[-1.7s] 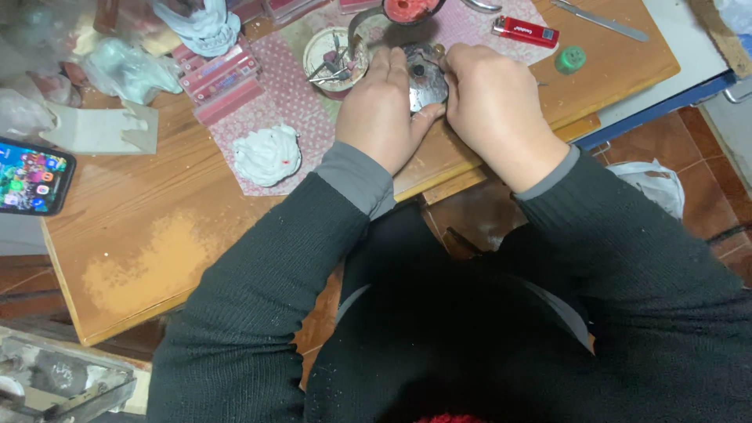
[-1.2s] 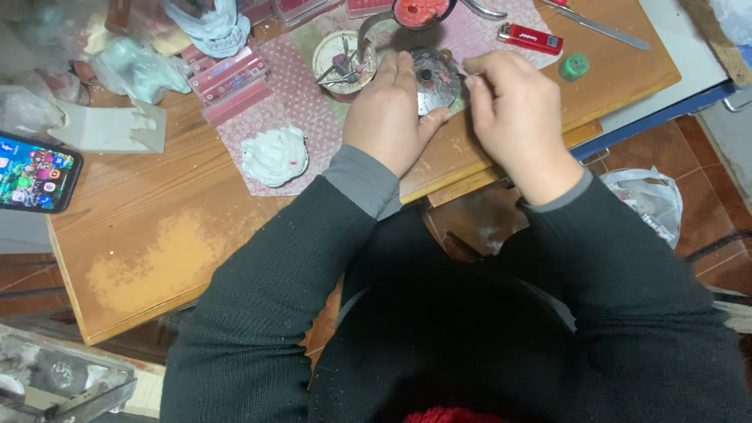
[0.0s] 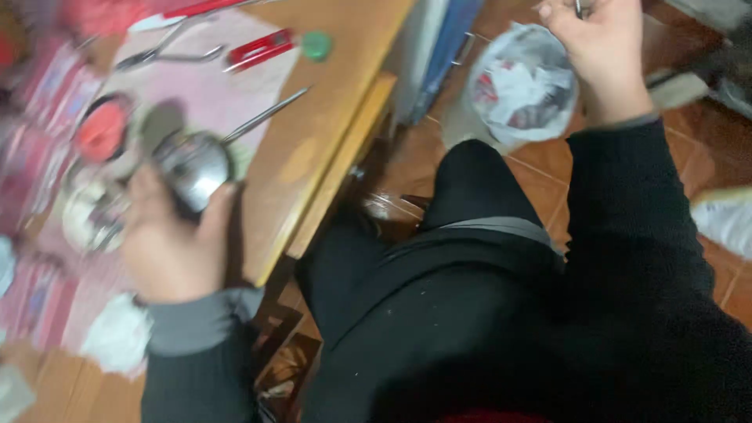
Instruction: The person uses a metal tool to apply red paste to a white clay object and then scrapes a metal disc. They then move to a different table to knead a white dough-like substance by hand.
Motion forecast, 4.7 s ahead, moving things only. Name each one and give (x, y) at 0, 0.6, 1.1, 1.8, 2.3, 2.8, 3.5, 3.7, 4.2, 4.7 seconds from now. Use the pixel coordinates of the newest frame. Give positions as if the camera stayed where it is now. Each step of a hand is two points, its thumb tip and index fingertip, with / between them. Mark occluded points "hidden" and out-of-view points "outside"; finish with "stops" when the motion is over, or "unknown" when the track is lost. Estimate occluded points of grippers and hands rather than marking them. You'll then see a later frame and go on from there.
round metal spirit burner (disc-shaped top): (193, 169) (202, 164) (200, 179) (188, 166) (189, 159) (188, 156) stops
short metal scraping tool: (579, 8) (573, 90) (508, 94) (289, 110) (198, 178) (195, 173) (189, 162) (183, 166) (182, 165) (191, 170)
left hand: (229, 188)/(152, 164) (233, 194)/(170, 159) (236, 197)/(161, 166) (227, 184)/(119, 159) (225, 181)/(116, 155) (226, 177)/(117, 157) (224, 176)/(134, 156) stops
right hand: (549, 9)/outside (579, 93)/(577, 88) (565, 76)/(577, 89) (292, 107)/(284, 102) (226, 168)/(216, 166) (224, 153)/(217, 157) (214, 143)/(208, 144) (211, 152)/(203, 148) (221, 154)/(202, 154) (213, 152)/(204, 147)

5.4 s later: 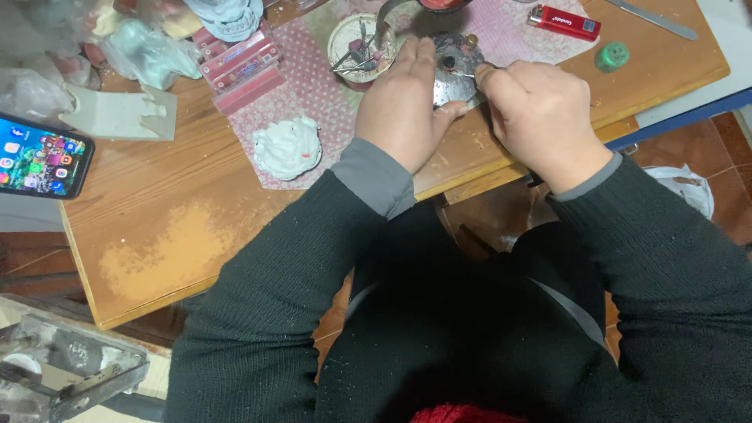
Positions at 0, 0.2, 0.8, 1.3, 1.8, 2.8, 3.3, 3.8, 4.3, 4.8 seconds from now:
short metal scraping tool: (464, 74) (468, 73) (637, 202) (699, 250) (638, 141) outside hidden hidden hidden hidden
long thin double-ended metal wax tool: (556, 83) (556, 83) (556, 83) (556, 83) (556, 83) outside outside outside (496, 64) (476, 56)
left hand: (454, 106)/(421, 41) (454, 106)/(423, 42) (457, 114)/(434, 44) (437, 124)/(436, 55) (463, 118)/(427, 39) (460, 115)/(430, 26) (470, 118)/(430, 23) (468, 117)/(428, 23) (481, 113)/(421, 38) (480, 103)/(420, 41)
right hand: (488, 81)/(484, 73) (489, 78)/(487, 73) outside (696, 257)/(704, 257) (617, 152)/(627, 130) outside unknown

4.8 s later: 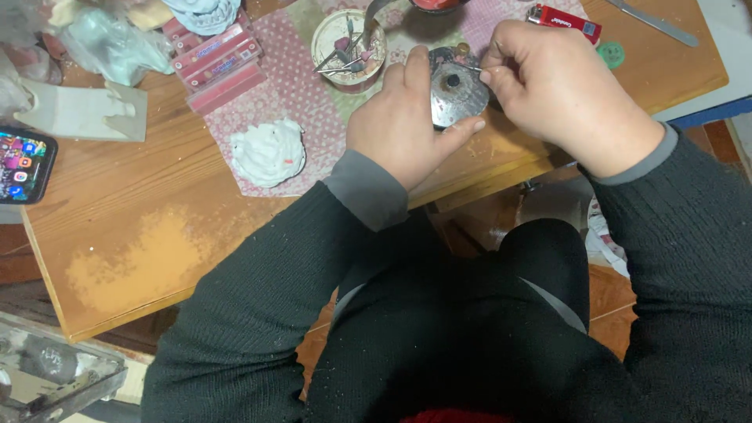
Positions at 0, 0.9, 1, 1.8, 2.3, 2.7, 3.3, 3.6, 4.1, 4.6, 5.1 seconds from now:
long thin double-ended metal wax tool: (472, 68) (477, 69) (479, 70) (491, 72) (491, 88) (499, 82) (494, 80) (496, 90) (484, 72) (506, 92) (510, 79)
left hand: (474, 116)/(413, 47) (474, 119)/(420, 69) (474, 119)/(420, 69) (473, 118)/(420, 66) (457, 133)/(437, 36) (457, 131)/(436, 40) (456, 132)/(437, 39) (453, 134)/(434, 42) (457, 131)/(430, 41) (457, 135)/(438, 40) (451, 132)/(436, 39)
right hand: (498, 71)/(498, 70) (491, 86)/(488, 71) (478, 90)/(482, 65) (509, 76)/(504, 73) (509, 96)/(511, 94) (510, 86)/(510, 88) (508, 87)/(510, 89) (507, 90)/(505, 89) (502, 78)/(499, 75) (519, 98)/(514, 95) (523, 93)/(520, 90)

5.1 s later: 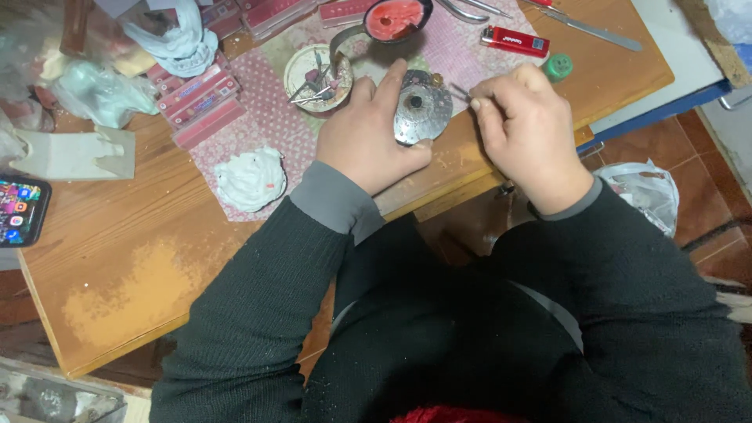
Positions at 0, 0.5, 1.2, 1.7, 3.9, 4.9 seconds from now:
round metal spirit burner (disc-shaped top): (421, 108) (418, 106) (409, 97) (411, 107) (417, 107) (424, 100)
long thin double-ended metal wax tool: (463, 92) (481, 101) (508, 114) (508, 114) (508, 114) (491, 92)
left hand: (420, 143)/(397, 59) (419, 144)/(387, 60) (417, 141)/(375, 49) (417, 144)/(379, 57) (413, 148)/(386, 55) (426, 139)/(388, 50)
right hand: (483, 102)/(479, 100) (487, 97)/(466, 73) (469, 109)/(450, 76) (476, 180)/(463, 155) (665, 157)/(656, 160) (520, 100)/(505, 94)

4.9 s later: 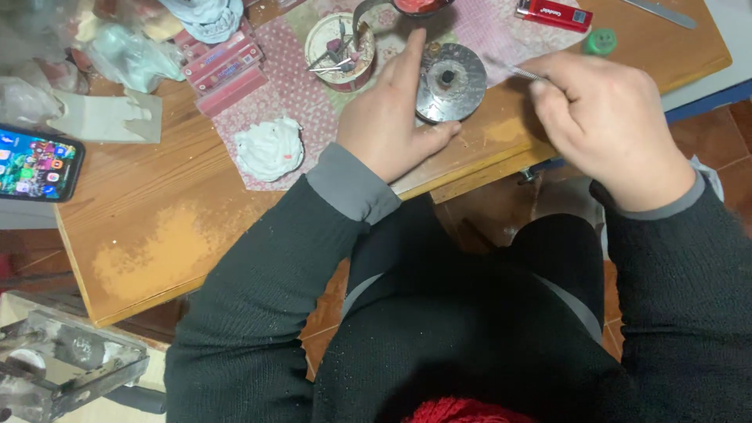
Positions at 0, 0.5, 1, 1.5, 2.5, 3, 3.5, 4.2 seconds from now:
long thin double-ended metal wax tool: (519, 72) (509, 84) (483, 102) (474, 94) (476, 81) (471, 80) (487, 84) (477, 75)
left hand: (449, 124)/(412, 28) (450, 121)/(413, 29) (461, 120)/(413, 32) (457, 119)/(417, 34) (456, 121)/(418, 36) (457, 122)/(417, 38) (449, 130)/(428, 36) (445, 131)/(425, 36)
right hand: (552, 82)/(537, 76) (515, 91)/(513, 77) (509, 104)/(513, 102) (508, 97)/(505, 91) (503, 80)/(505, 78) (495, 78)/(492, 72) (509, 82)/(509, 76) (499, 68)/(493, 66)

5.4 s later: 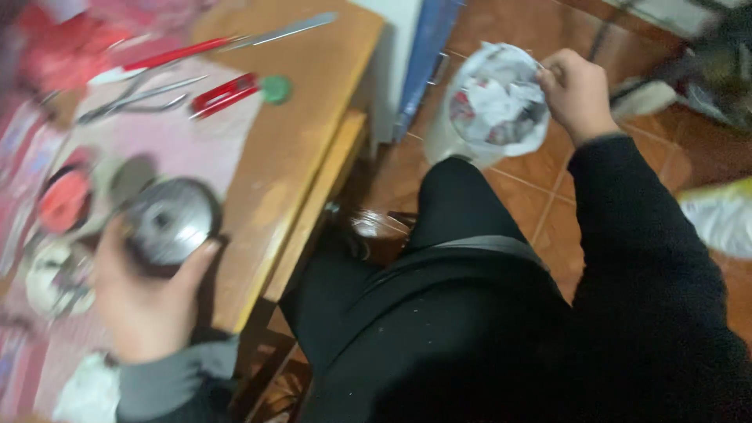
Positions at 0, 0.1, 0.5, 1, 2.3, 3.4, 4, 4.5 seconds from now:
long thin double-ended metal wax tool: (542, 66) (552, 78) (540, 101) (472, 52) (197, 103) stops
left hand: (211, 249)/(126, 219) (205, 251)/(128, 215) (211, 251)/(124, 211) (224, 239)/(117, 211) (219, 233)/(110, 209) (212, 242)/(108, 212) stops
right hand: (542, 74)/(548, 71) (558, 84)/(563, 88) (561, 102)/(547, 102) (488, 70)/(471, 62) (345, 72)/(362, 72) (454, 28)/(438, 9) (166, 223)/(134, 215) (169, 136)/(169, 137)

